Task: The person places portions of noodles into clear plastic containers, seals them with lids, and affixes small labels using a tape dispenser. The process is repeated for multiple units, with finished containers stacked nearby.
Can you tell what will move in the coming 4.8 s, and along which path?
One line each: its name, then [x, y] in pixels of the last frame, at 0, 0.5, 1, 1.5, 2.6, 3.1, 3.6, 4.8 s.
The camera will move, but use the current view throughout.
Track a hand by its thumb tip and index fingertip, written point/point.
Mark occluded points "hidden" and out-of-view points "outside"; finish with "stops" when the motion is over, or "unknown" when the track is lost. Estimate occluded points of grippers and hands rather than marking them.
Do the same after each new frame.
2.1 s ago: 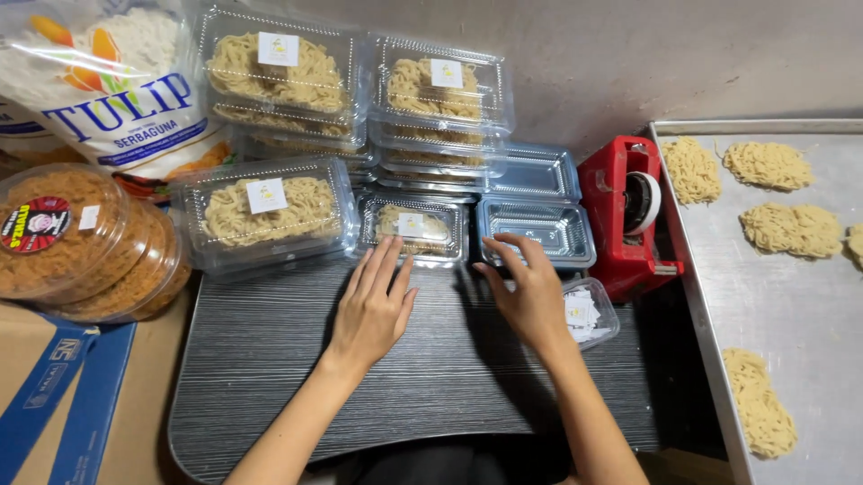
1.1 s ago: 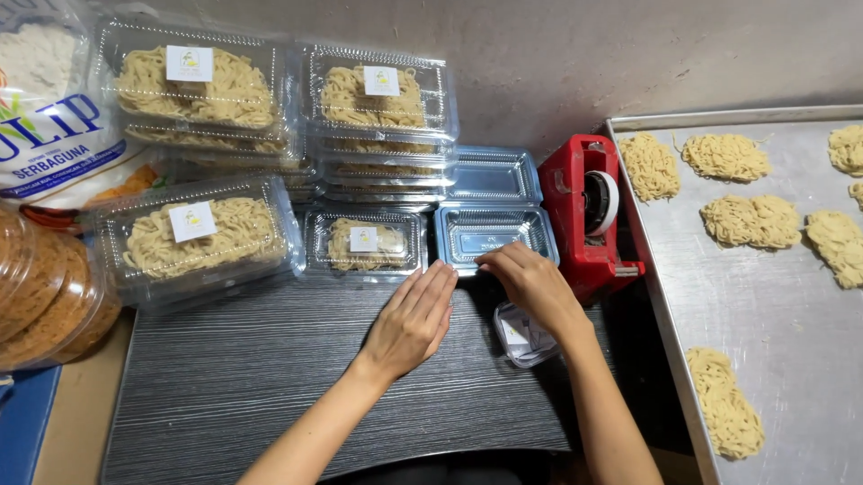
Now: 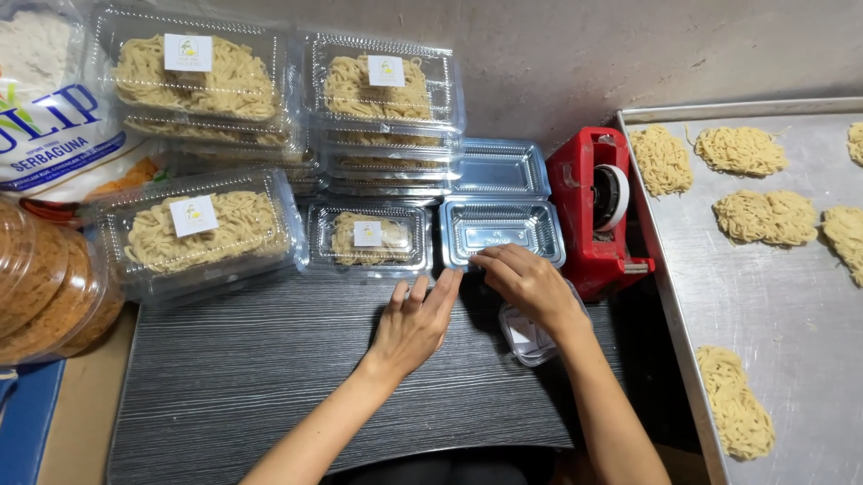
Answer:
clear plastic clamshell container: hidden [502, 221] [505, 245] [422, 357] [425, 371] [438, 387] [447, 379] [451, 365]
left hand: [437, 301]/[458, 275] [441, 302]/[463, 267] [455, 309]/[458, 273] [489, 462]/[442, 387] outside/[443, 394] [469, 473]/[444, 387] [473, 464]/[453, 380] [463, 437]/[446, 365]
right hand: [484, 264]/[476, 261] [500, 246]/[480, 246] [500, 285]/[481, 289] [493, 418]/[479, 373] [489, 442]/[480, 381] outside/[487, 379] [482, 478]/[486, 380] [476, 473]/[486, 377]

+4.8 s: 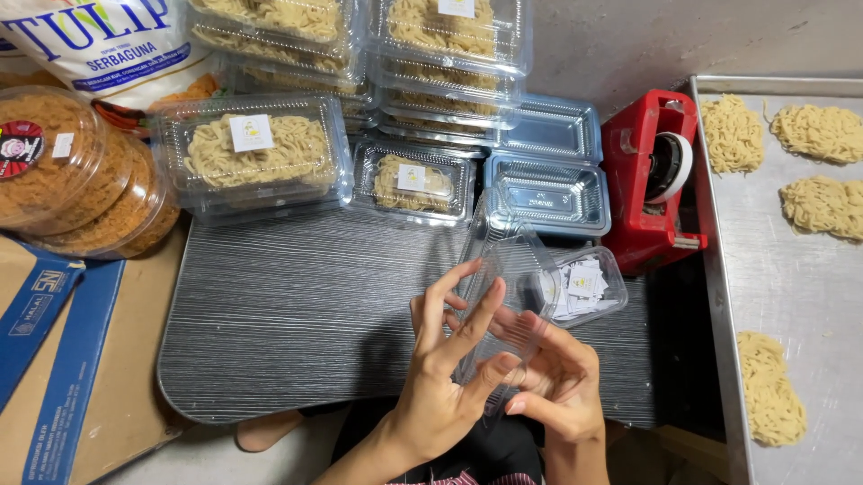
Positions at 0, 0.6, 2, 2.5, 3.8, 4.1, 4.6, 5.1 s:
clear plastic clamshell container: [499, 296] [489, 286] [501, 282] [458, 256] [485, 308] [486, 309] [452, 287] [441, 294]
left hand: [509, 359]/[500, 289] [490, 364]/[499, 332] [511, 382]/[522, 355] [492, 356]/[438, 331] [491, 425]/[448, 294] [493, 416]/[462, 291] [483, 383]/[457, 300] [461, 376]/[421, 318]
right hand: [509, 404]/[529, 316] [508, 379]/[524, 323] [530, 368]/[520, 331] [489, 352]/[488, 325] [489, 406]/[480, 342] [498, 403]/[493, 332] [466, 379]/[475, 336] [450, 388]/[447, 354]

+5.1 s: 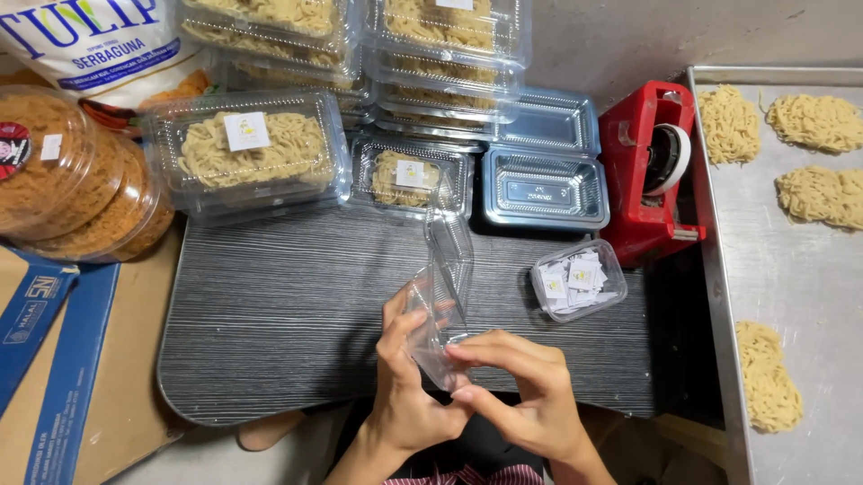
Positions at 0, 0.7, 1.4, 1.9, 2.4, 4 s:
clear plastic clamshell container: [440, 290] [436, 308] [402, 288] [412, 306] stops
clear plastic clamshell container: [450, 286] [464, 290] [585, 189] [552, 152] [548, 159] [548, 159]
left hand: [464, 373]/[423, 317] [423, 371]/[388, 323] [381, 327]/[337, 298] [419, 342]/[363, 303] [453, 396]/[444, 347] [436, 377]/[443, 342]
right hand: [454, 386]/[450, 352] [500, 350]/[488, 355] [669, 250]/[654, 244] [591, 229]/[546, 205] [621, 196]/[619, 166] [817, 109]/outside

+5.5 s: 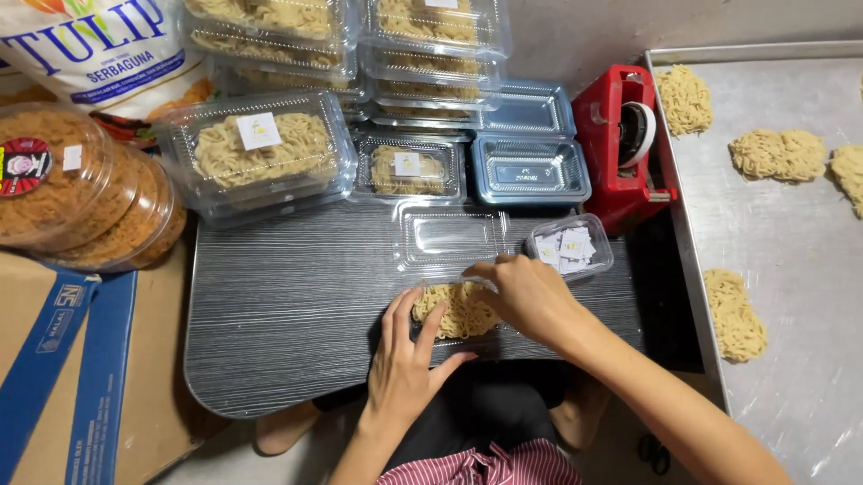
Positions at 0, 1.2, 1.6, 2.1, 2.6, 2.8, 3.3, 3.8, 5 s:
clear plastic clamshell container: [452, 276] [425, 302] [442, 276] [457, 265] stops
portion of yellow noodles: [456, 310] [433, 312] [442, 270] [457, 261] stops
left hand: [471, 353]/[443, 301] [380, 277]/[370, 257] [404, 270]/[418, 275] [487, 275]/[478, 256] stops
right hand: [472, 296]/[466, 269] [480, 285]/[484, 275] [530, 276]/[524, 262] [607, 257]/[613, 246] [677, 194]/[681, 182] [666, 177]/[664, 185] [670, 160]/[667, 172] [669, 185]/[672, 188] [678, 193]/[679, 200]

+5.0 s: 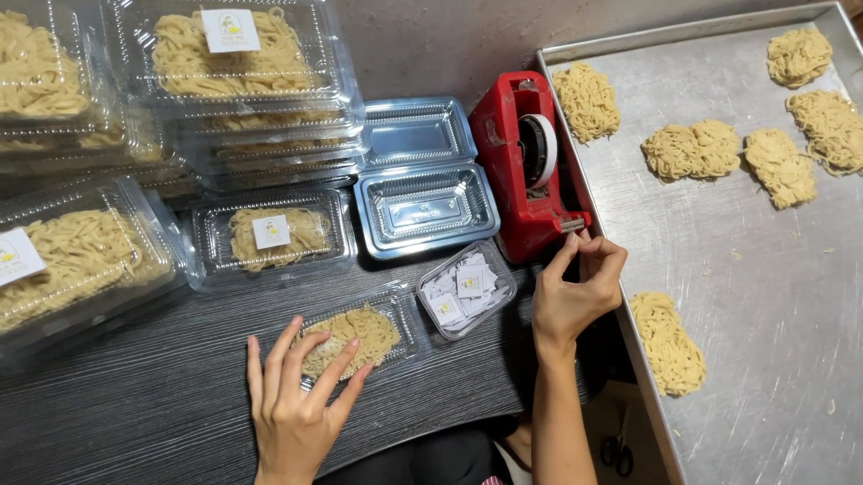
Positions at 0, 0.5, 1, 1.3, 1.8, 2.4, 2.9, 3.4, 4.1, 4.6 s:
clear plastic clamshell container: [357, 337] [355, 337] [354, 340] [354, 339] [355, 338] [332, 339] [292, 348] stops
portion of yellow noodles: [349, 339] [349, 340] [349, 343] [349, 342] [350, 341] [329, 337] [290, 349] stops
left hand: [368, 367]/[356, 345] [367, 369]/[355, 348] [366, 372]/[356, 348] [366, 369]/[356, 348] [366, 368]/[356, 347] [341, 363]/[339, 341] [275, 384]/[288, 364] [346, 392]/[346, 378] [340, 389]/[355, 377] [340, 389]/[359, 381]
right hand: [579, 237]/[580, 248] [586, 239]/[576, 258] [586, 236]/[594, 254] [573, 240]/[583, 256] [571, 240]/[574, 262] [549, 269]/[569, 273] [386, 374]/[391, 384] [372, 368]/[397, 372] [367, 368]/[376, 370] [387, 372]/[385, 356]

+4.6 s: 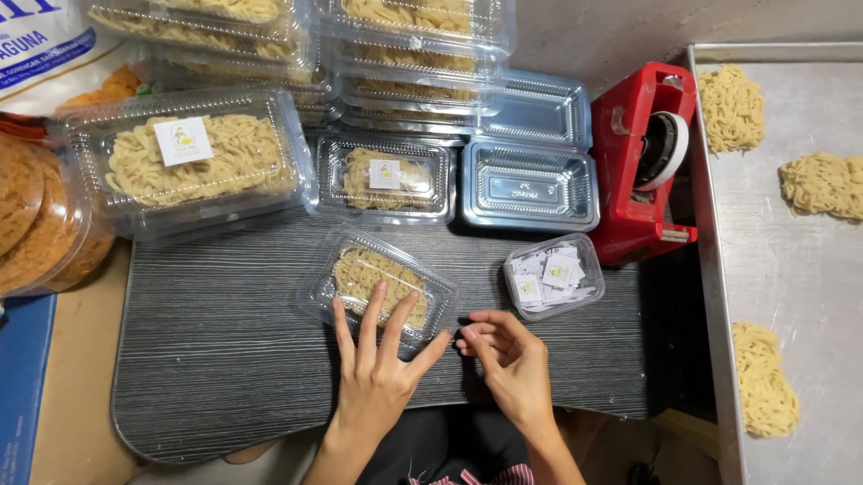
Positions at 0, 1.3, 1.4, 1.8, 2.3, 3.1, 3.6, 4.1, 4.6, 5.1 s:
clear plastic clamshell container: [379, 290] [405, 291] [405, 291] [405, 291] [405, 291] [405, 291] [405, 291] [405, 291] [415, 311] [411, 309]
portion of yellow noodles: [379, 288] [405, 289] [405, 289] [405, 289] [405, 289] [405, 289] [405, 289] [405, 289] [412, 311] [410, 310]
left hand: [431, 335]/[451, 331] [549, 370]/[526, 325] [618, 306]/[613, 295] [675, 216]/[674, 214] [698, 213]/[687, 216] [683, 229]/[673, 223] [689, 235]/[673, 230] [589, 285]/[568, 272] [416, 333]/[433, 307] [410, 328]/[426, 305]
right hand: [469, 332]/[467, 318] [716, 280]/[710, 273] [715, 280]/[710, 276] [681, 274]/[679, 269] [699, 226]/[687, 230] [682, 245]/[664, 243] [674, 253]/[661, 253] [642, 334]/[621, 324] [458, 371]/[442, 366] [440, 361]/[428, 361]

